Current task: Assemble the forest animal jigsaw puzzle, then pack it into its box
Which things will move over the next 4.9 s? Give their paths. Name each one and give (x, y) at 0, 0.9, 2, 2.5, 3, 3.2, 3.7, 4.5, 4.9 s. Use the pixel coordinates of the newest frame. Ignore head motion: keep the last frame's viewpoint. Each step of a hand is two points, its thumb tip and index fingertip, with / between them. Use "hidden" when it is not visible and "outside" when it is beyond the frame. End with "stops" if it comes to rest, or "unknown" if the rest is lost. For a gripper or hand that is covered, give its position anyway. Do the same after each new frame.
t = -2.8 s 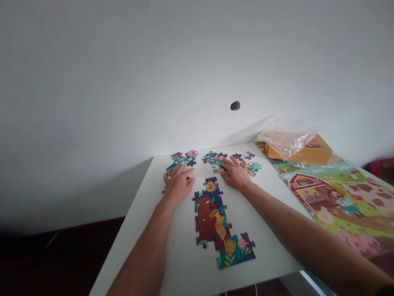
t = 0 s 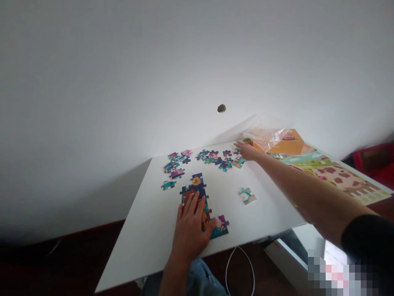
white rabbit corner puzzle piece: (247, 196) (247, 196) (247, 196) (250, 193) (246, 196) (245, 198) (244, 197) (247, 197) (247, 204)
purple and teal edge puzzle piece: hidden (240, 159) (223, 195) (230, 201) (232, 203) (231, 203) (234, 203) (236, 205) (236, 210)
light teal puzzle piece: hidden hidden (219, 192) (225, 196) (225, 199) (225, 199) (224, 195) (222, 196) (220, 193)
left hand: (212, 219)/(206, 198) (206, 223)/(201, 201) (208, 225)/(203, 201) (225, 209)/(226, 196) (230, 213)/(234, 199) (232, 213)/(234, 199) (232, 213)/(235, 201) (217, 196)/(225, 190) (219, 192)/(216, 191)
right hand: (242, 153)/(235, 145) (243, 162)/(237, 157) (219, 199)/(220, 187) (249, 197)/(244, 184) (255, 202)/(242, 188) (254, 204)/(240, 192) (251, 204)/(236, 197) (247, 208)/(240, 207) (247, 216)/(239, 213)

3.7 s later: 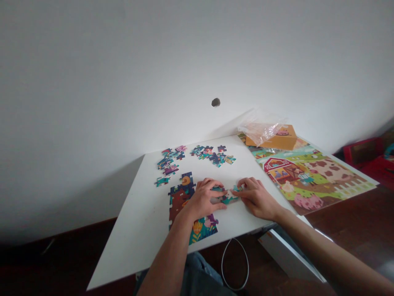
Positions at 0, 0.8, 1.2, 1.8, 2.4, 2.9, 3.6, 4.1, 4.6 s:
purple and teal edge puzzle piece: (228, 198) (230, 200) (230, 205) (230, 204) (227, 206) (227, 203) stops
light teal puzzle piece: (219, 191) (217, 191) (215, 188) (219, 188) (225, 188) (228, 185) (225, 186) (225, 190) (225, 189)
left hand: (226, 208)/(229, 196) (212, 192)/(220, 186) (213, 188)/(211, 186) (213, 190)/(220, 185) (219, 190)/(225, 188) (223, 194)/(227, 189) (222, 192)/(222, 193) (219, 194)/(226, 185) (219, 192)/(227, 196)
right hand: (245, 198)/(230, 193) (241, 203)/(234, 202) (240, 210)/(233, 208) (239, 209)/(232, 206) (238, 208)/(230, 205) (237, 208)/(231, 203) (239, 206)/(231, 200) stops

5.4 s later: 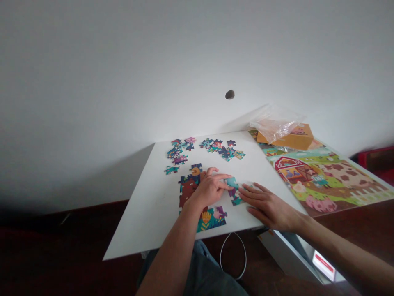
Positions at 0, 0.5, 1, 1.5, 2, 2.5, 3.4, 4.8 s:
dark teal puzzle piece: (171, 170) (171, 165) (169, 171) (218, 183) (216, 188) (220, 185) (218, 181) (218, 181)
left hand: (224, 186)/(233, 189) (176, 165)/(176, 159) (170, 170)/(166, 167) (218, 182)/(221, 176) (220, 193)/(224, 185) (220, 189)/(226, 185) (180, 164)/(179, 159) (192, 148)/(189, 140)
right hand: (251, 210)/(238, 199) (225, 176)/(233, 181) (226, 165)/(232, 172) (227, 179)/(220, 169) (227, 178)/(222, 168) (228, 175)/(230, 173) (224, 172)/(226, 170) (233, 157)/(229, 155)

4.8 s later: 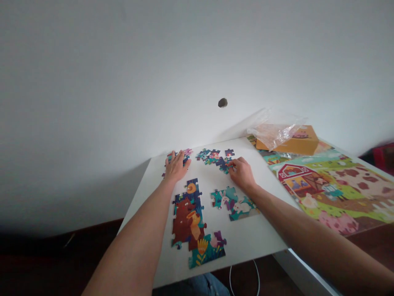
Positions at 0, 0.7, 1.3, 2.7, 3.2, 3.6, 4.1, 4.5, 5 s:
white rabbit corner puzzle piece: (246, 208) (246, 208) (246, 208) (246, 208) (243, 217) (240, 215) (241, 215) (241, 215) (239, 219)
purple and teal edge puzzle piece: (233, 211) (233, 211) (233, 211) (233, 211) (228, 224) (226, 222) (227, 222) (227, 222) (226, 227)
light teal puzzle piece: (229, 195) (229, 195) (229, 195) (230, 204) (225, 206) stops
dark teal puzzle piece: (216, 198) (216, 198) (216, 198) (216, 205) (210, 211) (208, 211) (208, 211) (207, 212) (205, 217)
pink puzzle piece: (187, 152) (190, 152) (191, 153) (216, 174) stops
left hand: (189, 160)/(185, 152) (191, 154)/(189, 149) (193, 154)/(192, 150) (206, 230)/(203, 194) (206, 232)/(197, 193) unknown
right hand: (232, 168)/(228, 166) (225, 169)/(228, 160) (238, 170)/(234, 160) (224, 203)/(217, 197) (219, 206)/(209, 202) (216, 204)/(207, 201) (216, 217)/(207, 202) (216, 217)/(205, 204) (214, 221)/(204, 211)

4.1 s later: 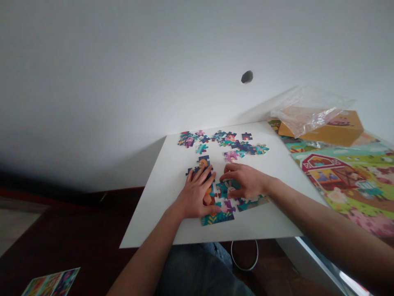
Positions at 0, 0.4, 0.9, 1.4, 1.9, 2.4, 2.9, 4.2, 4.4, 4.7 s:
white rabbit corner puzzle piece: (257, 197) (257, 198) (255, 201) (256, 202) (256, 204) (257, 204) (256, 203) (264, 203) (260, 206) (260, 206)
right hand: (230, 196)/(221, 181) (229, 196)/(219, 183) (228, 199)/(218, 189) (227, 199)/(219, 190) (227, 200)/(220, 189) (230, 201)/(220, 189) (229, 197)/(218, 189) (240, 194)/(227, 183) (229, 195)/(221, 187) (225, 196)/(217, 195)

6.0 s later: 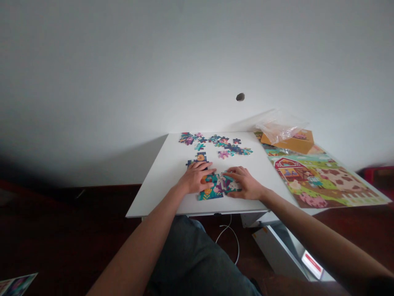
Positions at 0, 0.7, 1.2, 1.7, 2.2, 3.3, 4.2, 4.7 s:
left hand: (212, 185)/(216, 170) (212, 185)/(216, 171) (211, 184)/(219, 179) stops
right hand: (229, 196)/(223, 174) (228, 190)/(221, 179) (230, 186)/(220, 177) (232, 185)/(222, 175) (232, 193)/(223, 184) (230, 197)/(224, 188) (241, 189)/(237, 177) (239, 190)/(235, 183)

